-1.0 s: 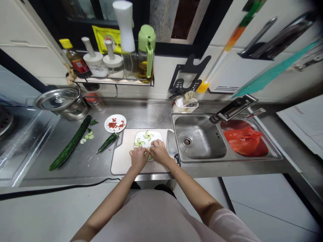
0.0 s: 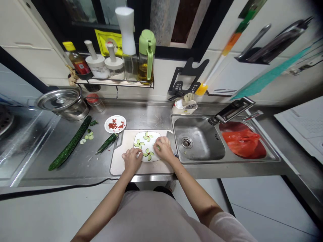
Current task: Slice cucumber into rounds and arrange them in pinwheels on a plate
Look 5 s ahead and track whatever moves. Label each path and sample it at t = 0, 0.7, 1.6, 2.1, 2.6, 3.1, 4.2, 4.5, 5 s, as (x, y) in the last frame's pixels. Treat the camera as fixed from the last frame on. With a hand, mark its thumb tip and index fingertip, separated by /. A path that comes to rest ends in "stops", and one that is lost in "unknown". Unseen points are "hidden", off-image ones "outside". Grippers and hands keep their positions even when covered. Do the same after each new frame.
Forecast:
small red chili piece: hidden hidden hidden (119, 127) (125, 126) (143, 140) (139, 144) stops
left hand: (141, 152)/(142, 152) (138, 153)/(138, 152) (131, 154)/(132, 152) (130, 154)/(131, 152) (129, 153)/(130, 151) (133, 148)/(134, 147) (137, 144)/(138, 143) stops
right hand: (155, 146)/(154, 147) (139, 133)/(138, 133) (120, 128)/(120, 127) (119, 127)/(120, 126) (126, 124)/(126, 126) (143, 139)/(143, 140) (140, 143)/(141, 144) stops

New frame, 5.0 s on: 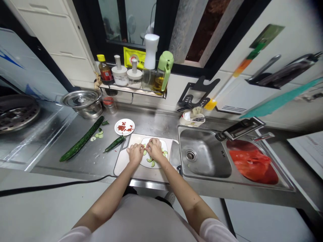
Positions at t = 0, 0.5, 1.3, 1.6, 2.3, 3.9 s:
left hand: (143, 148)/(143, 148) (143, 148)/(143, 147) (139, 150)/(139, 148) (140, 158)/(136, 151) (141, 162)/(138, 156) (144, 161)/(141, 154)
right hand: (146, 148)/(147, 148) (146, 148)/(147, 148) (163, 145)/(162, 145) (169, 164)/(169, 158) (164, 166)/(168, 162) (172, 164)/(172, 159)

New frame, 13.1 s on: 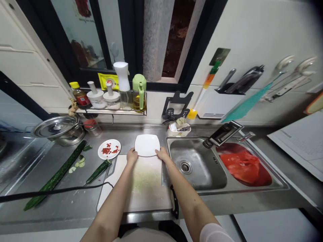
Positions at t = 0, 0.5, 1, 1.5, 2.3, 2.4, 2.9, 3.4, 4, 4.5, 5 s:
short cut cucumber: (99, 171) (99, 171) (99, 171) (99, 171) (100, 170) (100, 169) (103, 169) (123, 180) (124, 179) stops
black-handled cleaver: (167, 179) (167, 179) hidden hidden (168, 178) (167, 178) (168, 178) (167, 179) (148, 176) (140, 176) (139, 176)
left hand: (136, 152)/(136, 148) (134, 151)/(135, 147) (134, 151)/(134, 146) (134, 149)/(133, 146) (106, 167)/(105, 163) (105, 168)/(103, 162) (108, 169)/(107, 161) (129, 179)/(129, 171) (130, 175)/(133, 170) stops

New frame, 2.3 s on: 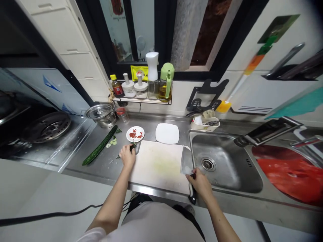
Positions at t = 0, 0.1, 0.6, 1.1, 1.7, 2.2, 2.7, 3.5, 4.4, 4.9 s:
short cut cucumber: (128, 150) (128, 149) (130, 150) (146, 162) stops
black-handled cleaver: (188, 167) (188, 168) (189, 168) (187, 168) (169, 161) (162, 159) (161, 160) (160, 159) (159, 158) (158, 156)
left hand: (133, 148)/(132, 145) (132, 149)/(131, 144) (134, 150)/(134, 144) (151, 162)/(151, 156) (152, 158)/(155, 155) stops
right hand: (188, 174)/(192, 173) (188, 175)/(192, 173) (190, 177)/(193, 172) (190, 175)/(191, 173) (174, 168)/(172, 168) (167, 167)/(165, 166) (166, 169)/(164, 167) (164, 170)/(161, 168) (163, 169)/(161, 167) (163, 166)/(160, 164)

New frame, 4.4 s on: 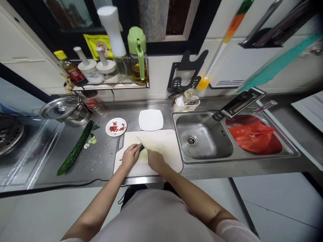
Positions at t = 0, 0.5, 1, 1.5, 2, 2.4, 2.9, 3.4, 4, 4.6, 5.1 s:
short cut cucumber: (134, 151) (134, 151) (134, 151) (134, 150) (133, 151) (133, 152) (133, 154) (133, 158) (134, 158) (132, 157) (135, 155)
black-handled cleaver: (145, 148) (144, 147) (143, 145) (144, 146) (144, 146) (144, 146) (144, 147) (147, 153) (150, 152) (152, 152) (157, 153)
left hand: (139, 149)/(142, 144) (138, 149)/(142, 144) (138, 149)/(142, 144) (138, 149)/(142, 144) (138, 149)/(142, 144) (138, 148)/(142, 144) (138, 148)/(141, 144) (139, 152)/(142, 148) (138, 150)/(140, 146) (140, 148)/(139, 142) (147, 147)/(147, 144)
right hand: (151, 157)/(149, 155) (150, 154)/(147, 152) (149, 153)/(146, 151) (150, 154)/(147, 152) (150, 155)/(147, 153) (149, 155)/(146, 152) (150, 155)/(148, 153) (154, 161)/(151, 159) (156, 158)/(155, 157) (157, 160)/(157, 153) (161, 156)/(158, 147)

